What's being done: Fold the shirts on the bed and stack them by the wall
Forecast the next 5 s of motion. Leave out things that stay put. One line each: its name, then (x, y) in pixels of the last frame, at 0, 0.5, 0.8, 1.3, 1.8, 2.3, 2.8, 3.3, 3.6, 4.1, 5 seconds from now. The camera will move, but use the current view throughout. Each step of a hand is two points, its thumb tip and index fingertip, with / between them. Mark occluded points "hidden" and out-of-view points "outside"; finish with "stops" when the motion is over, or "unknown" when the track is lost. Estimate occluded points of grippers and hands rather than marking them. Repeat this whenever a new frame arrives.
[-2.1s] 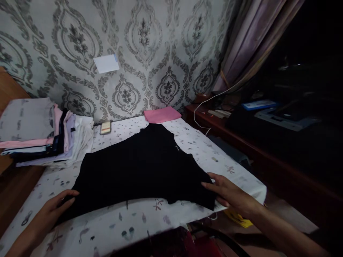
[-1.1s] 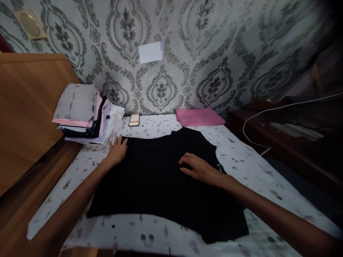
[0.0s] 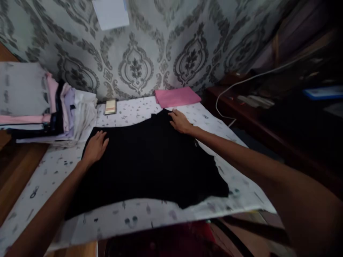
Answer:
black t-shirt: (146, 163) (147, 163) (144, 170) (156, 170) (161, 167) (152, 167) (149, 165) (140, 162) (140, 167) (142, 169) (150, 168)
left hand: (107, 139)/(105, 133) (134, 192)/(140, 175) (166, 220)/(173, 200) (186, 182)/(184, 186) (178, 190)/(177, 193) (137, 146)/(135, 136) (109, 128)/(108, 123) (100, 129)/(101, 131) (94, 138)/(96, 138) (93, 141)/(95, 145) (159, 159)/(160, 147)
right hand: (169, 122)/(167, 116) (199, 218)/(190, 204) (218, 213)/(210, 207) (230, 183)/(216, 177) (240, 219)/(230, 221) (158, 156)/(152, 143) (172, 111)/(173, 111) (170, 109)/(173, 108) (184, 126)/(183, 125) (187, 139)/(181, 138) (165, 137)/(159, 137)

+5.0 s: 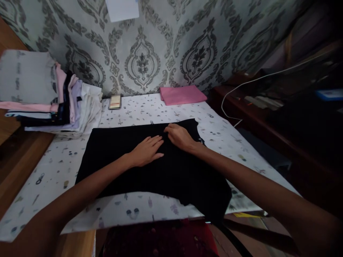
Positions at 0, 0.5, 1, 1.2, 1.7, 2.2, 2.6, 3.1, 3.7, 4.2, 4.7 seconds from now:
black t-shirt: (153, 163) (154, 161) (154, 161) (146, 163) (147, 163) (146, 161) (141, 156) (141, 160) (140, 149) (143, 147) (146, 150)
left hand: (163, 154)/(164, 142) (148, 140)/(142, 130) (108, 142)/(101, 141) (106, 136)/(101, 140) (110, 137)/(110, 128) (114, 135)/(108, 125) (156, 186)/(164, 166) (173, 195)/(180, 181) (175, 163)/(173, 156) (174, 159)/(171, 152) (153, 169)/(154, 160)
right hand: (170, 133)/(163, 133) (169, 134)/(162, 134) (169, 138)/(163, 136) (176, 132)/(169, 131) (183, 127)/(187, 118) (198, 137)/(201, 124) (226, 179)/(217, 164) (232, 198)/(217, 193) (211, 138)/(204, 144) (221, 161)/(212, 154) (185, 143)/(186, 142)

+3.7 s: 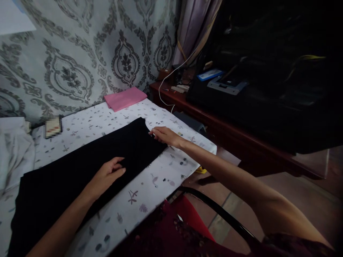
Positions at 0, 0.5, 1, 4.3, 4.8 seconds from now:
black t-shirt: (88, 171) (92, 167) (102, 166) (97, 169) (109, 162)
left hand: (127, 167)/(128, 159) (127, 163)/(127, 157) (112, 182)/(112, 173) unknown
right hand: (152, 130)/(150, 136) (165, 145)/(158, 142) (138, 142)/(138, 141) (158, 140)/(156, 142) (125, 151)/(121, 141)

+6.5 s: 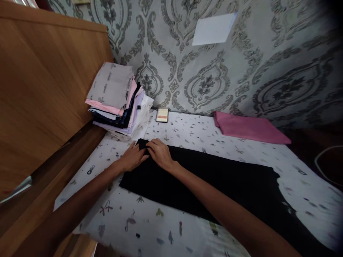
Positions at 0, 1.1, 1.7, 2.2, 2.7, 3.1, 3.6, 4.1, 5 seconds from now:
black t-shirt: (206, 186) (202, 184) (204, 184) (198, 182) (208, 185) (227, 193) (226, 192) (227, 193) (236, 199)
left hand: (148, 155)/(149, 148) (140, 138)/(144, 139) (138, 138)/(141, 139) (144, 140)/(142, 139) unknown
right hand: (149, 147)/(145, 147) (161, 148)/(154, 146) (153, 162)/(151, 159) (127, 189)/(126, 184) (152, 187)/(151, 178) (217, 213)/(219, 203) (231, 212)/(228, 206) (239, 221)/(232, 211) (255, 203)/(243, 189)

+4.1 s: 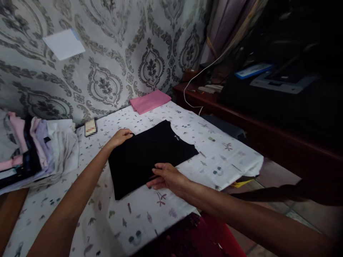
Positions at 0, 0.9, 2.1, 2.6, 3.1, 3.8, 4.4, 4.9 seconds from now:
left hand: (133, 135)/(132, 137) (126, 145)/(125, 138) (109, 143)/(112, 146) (105, 181)/(110, 180) (113, 217)/(124, 195) (116, 208)/(119, 198) (120, 164)/(116, 153) (107, 153)/(103, 150)
right hand: (152, 169)/(153, 165) (146, 153)/(142, 150) (132, 138)/(131, 133) (115, 158)/(111, 154) (115, 162)/(112, 154) (115, 165)/(112, 155) (124, 153)/(123, 143) (115, 202)/(116, 180)

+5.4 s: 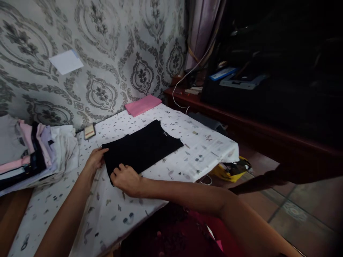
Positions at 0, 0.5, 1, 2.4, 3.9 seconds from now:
black t-shirt: (138, 150) (151, 142) (159, 141) (161, 144) (158, 141)
left hand: (111, 149)/(107, 148) (124, 123)/(120, 115) (162, 116)/(157, 116) (154, 130)/(155, 130) (156, 165)/(161, 162)
right hand: (117, 177)/(115, 177) (142, 150)/(136, 142) (178, 142)/(177, 137) (151, 122)/(147, 122) (149, 127)/(147, 124)

